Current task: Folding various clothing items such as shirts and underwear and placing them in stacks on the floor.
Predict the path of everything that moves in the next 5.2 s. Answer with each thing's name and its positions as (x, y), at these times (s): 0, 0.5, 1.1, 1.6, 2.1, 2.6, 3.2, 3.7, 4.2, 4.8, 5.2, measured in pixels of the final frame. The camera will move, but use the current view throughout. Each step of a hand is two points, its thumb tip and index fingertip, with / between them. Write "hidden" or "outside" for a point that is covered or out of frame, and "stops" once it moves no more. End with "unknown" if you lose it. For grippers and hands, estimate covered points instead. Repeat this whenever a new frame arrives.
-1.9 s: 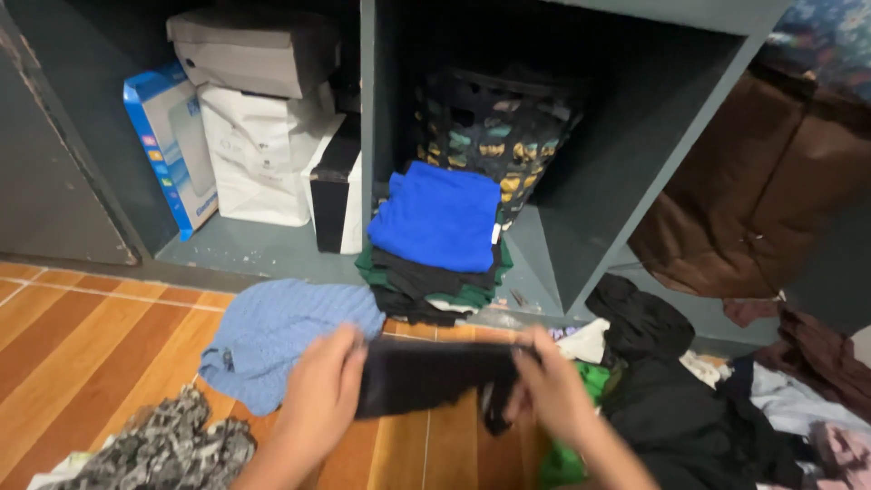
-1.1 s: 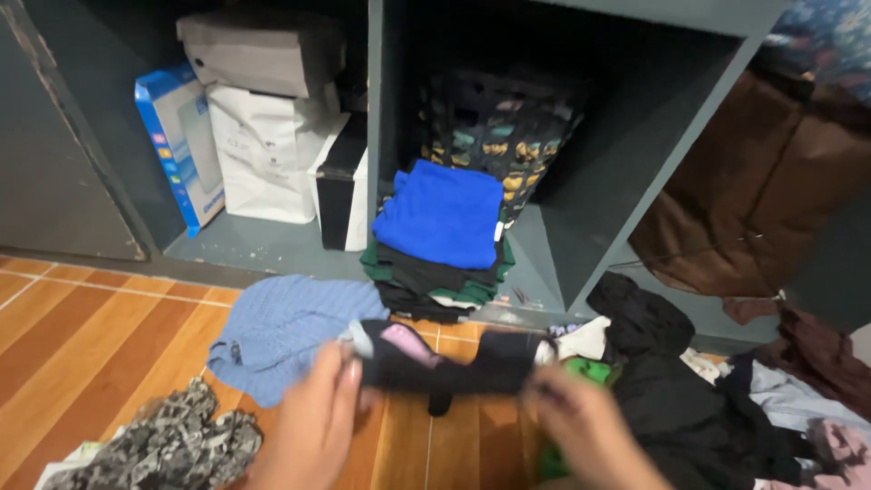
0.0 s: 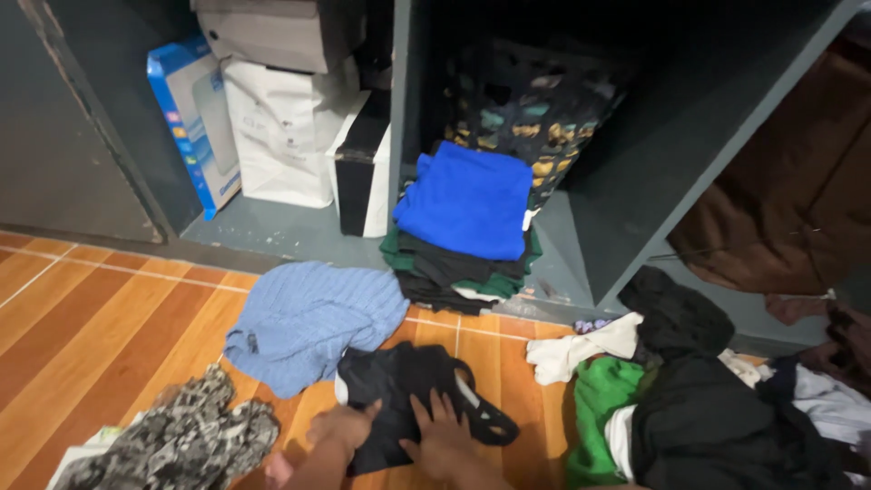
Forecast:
black tank top with white trim: (406, 397) (456, 370) (507, 198) (476, 179) (466, 184) stops
black T-shirt with colorful print: (676, 313) (676, 313) (676, 313) (676, 313) (669, 310) (579, 330) (475, 347) (461, 330) (475, 337) (421, 345) (438, 329)
left hand: (380, 404)/(347, 415) (466, 346)/(470, 333) (469, 174)/(462, 150) (525, 179)/(523, 146) (564, 248)/(562, 221) (581, 295)/(568, 266) (449, 326)/(420, 274) (404, 247)/(454, 269) (463, 247)/(539, 279) (342, 252)/(392, 267) (393, 312)/(418, 289)
right hand: (404, 446)/(416, 393) (484, 358)/(438, 368) (553, 182)/(522, 193) (510, 177)/(527, 181) (632, 341)/(651, 326) (616, 239)/(616, 235) (567, 289)/(587, 233) (583, 276)/(575, 269) (472, 364)/(471, 368) (482, 365)/(462, 374) (471, 276)/(495, 286)

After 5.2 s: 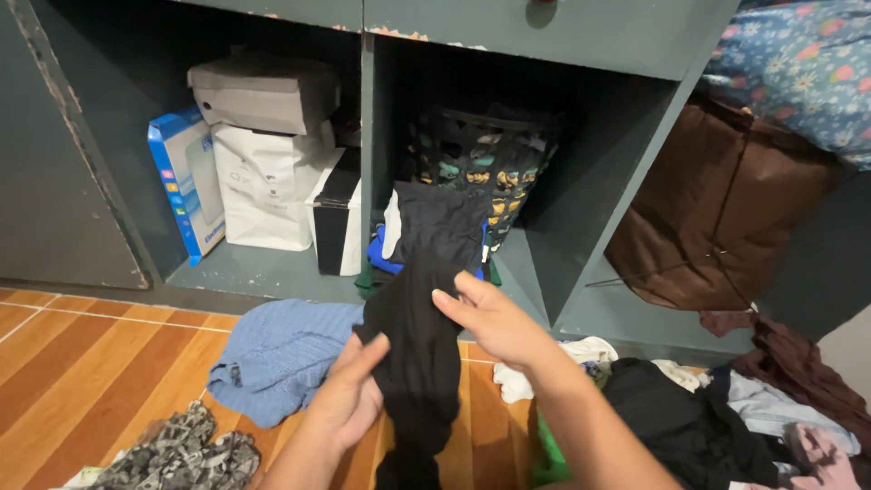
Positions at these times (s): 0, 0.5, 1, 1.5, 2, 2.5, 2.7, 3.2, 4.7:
black T-shirt with colorful print: (415, 354) (442, 335) (445, 371) (424, 367) (426, 380) (368, 369) (352, 383) (358, 387) (430, 360)
left hand: (374, 331)/(394, 314) (346, 358)/(341, 345) (363, 339)/(395, 341) (391, 304)/(454, 318) (375, 326)/(430, 317) (337, 289)/(350, 291) (335, 311)/(344, 312) (352, 341)/(352, 325) (339, 304)/(329, 270)
right hand: (438, 298)/(459, 307) (491, 250)/(476, 215) (542, 294)/(541, 297) (413, 391)/(393, 396) (419, 370)/(402, 368) (467, 307)/(432, 329) (416, 358)/(401, 357) (451, 309)/(448, 309) (576, 307)/(580, 295)

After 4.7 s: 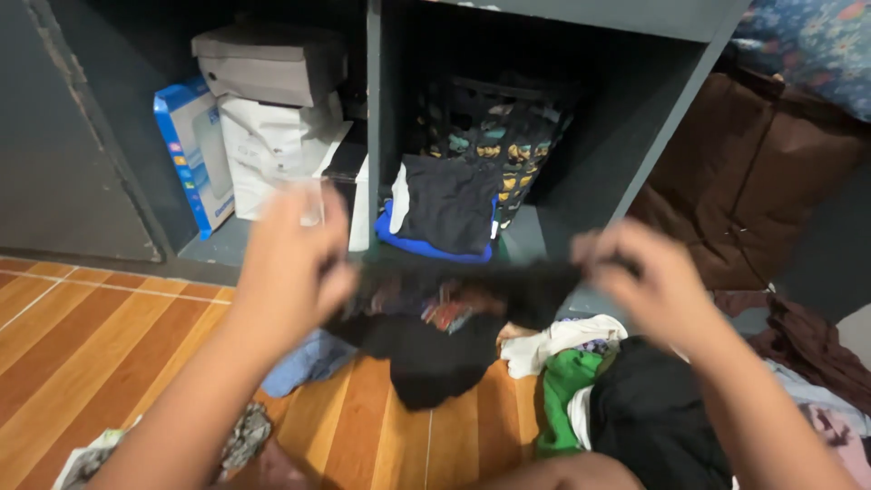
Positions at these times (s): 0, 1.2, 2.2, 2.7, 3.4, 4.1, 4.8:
black T-shirt with colorful print: (442, 324) (386, 392) (448, 256) (475, 180) (449, 185) stops
white tank top: (558, 342) (558, 342) (558, 342) (558, 342) (571, 305) (445, 357) (432, 331)
left hand: (348, 269)/(338, 233) (340, 419)/(321, 431) (403, 247)/(411, 247) (457, 171)/(458, 142) (480, 271)/(483, 239) (409, 331)/(410, 315) (356, 283)/(352, 278)
right hand: (592, 276)/(597, 264) (414, 394)/(425, 358) (494, 274)/(470, 267) (473, 206)/(478, 202) (525, 343)/(526, 327) (429, 341)/(437, 312) (521, 322)/(521, 316)

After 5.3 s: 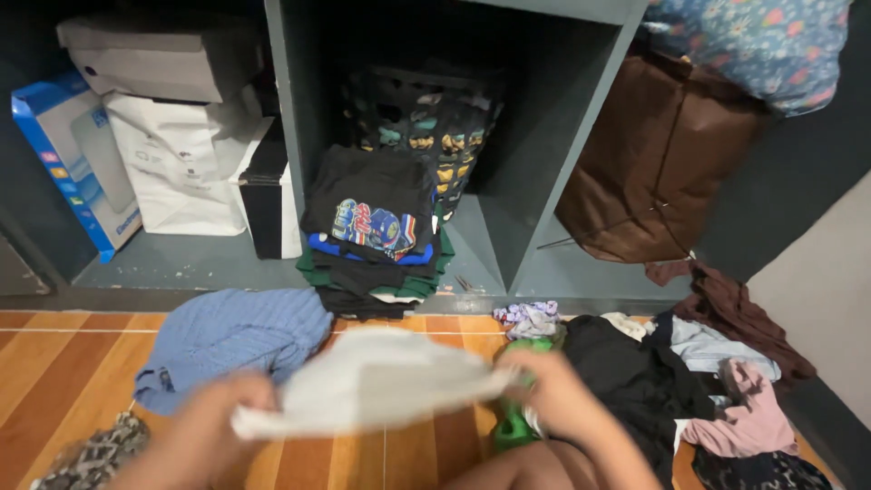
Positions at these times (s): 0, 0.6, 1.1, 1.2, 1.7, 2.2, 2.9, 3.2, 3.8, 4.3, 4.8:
white tank top: (374, 381) (405, 397) (369, 302) (361, 296) (368, 248) (347, 184) (356, 208) stops
lilac butterfly-print garment: (528, 318) (528, 318) (528, 318) (528, 318) (528, 318) (528, 318) (506, 308) (517, 313) (486, 279) (392, 327) (370, 421)
left hand: (268, 427)/(266, 417) (386, 352)/(408, 326) (361, 246)/(370, 231) (346, 236)/(354, 219) (331, 201)/(334, 186) (408, 196)/(398, 166) (468, 319)/(471, 310) (461, 337)/(461, 324) (440, 288)/(441, 263) (353, 295)/(319, 268) (341, 446)/(339, 439)
right hand: (505, 394)/(496, 376) (422, 318)/(423, 321) (421, 302)/(423, 270) (433, 286)/(428, 277) (427, 218)/(428, 223) (440, 192)/(449, 194) (510, 334)/(516, 331) (502, 350)/(511, 341) (519, 180)/(522, 173) (538, 266)/(552, 265) (421, 411)/(426, 407)

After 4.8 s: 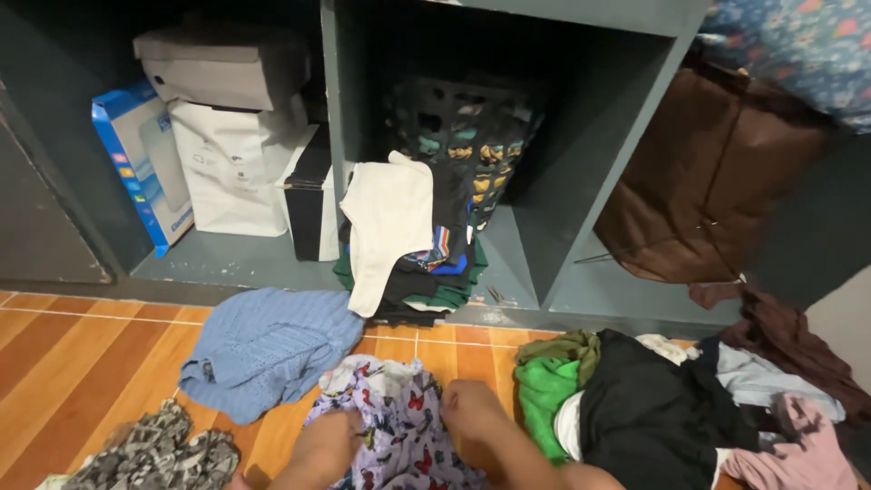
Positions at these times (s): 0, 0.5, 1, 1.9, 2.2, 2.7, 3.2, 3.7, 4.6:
lilac butterfly-print garment: (392, 422) (382, 422) (418, 397) (443, 333) (436, 389) (406, 374) (398, 376) (395, 408) (431, 165)
left hand: (361, 445)/(360, 438) (328, 446)/(324, 436) (366, 377)/(374, 368) (273, 296)/(281, 259) (425, 281)/(449, 244) (355, 275)/(353, 266) (370, 451)/(386, 409) (361, 410)/(328, 394) (417, 128)/(415, 109)
right hand: (443, 415)/(449, 412) (441, 409)/(439, 401) (356, 461)/(365, 419) (603, 240)/(602, 231) (455, 234)/(448, 224) (455, 305)/(456, 267) (460, 427)/(457, 417) (434, 387)/(469, 360) (400, 230)/(418, 230)

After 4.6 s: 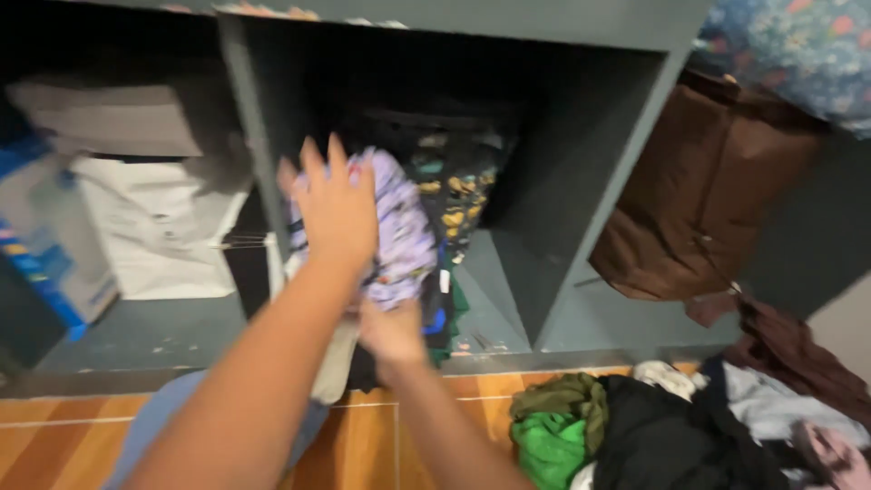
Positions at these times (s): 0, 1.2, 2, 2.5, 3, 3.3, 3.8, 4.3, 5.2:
lilac butterfly-print garment: (384, 229) (289, 400) stops
large plain black garment: (670, 436) (453, 332) (384, 449) (360, 420) (359, 398) (361, 384) (379, 347) (410, 363) (392, 365)
left hand: (366, 182)/(361, 160) (414, 442)/(477, 317) outside (280, 405)/(347, 405) (148, 356)/(205, 337) (164, 274)/(189, 269) (174, 281)/(166, 211) (325, 245)/(269, 227) (315, 304)/(285, 234)
right hand: (357, 300)/(379, 296) (576, 192)/(510, 135) (424, 405)/(415, 398) (451, 372)/(463, 395) (542, 283)/(502, 283) (548, 274)/(540, 219) (582, 228)/(579, 180) (538, 123)/(493, 105) (488, 255)/(486, 226)

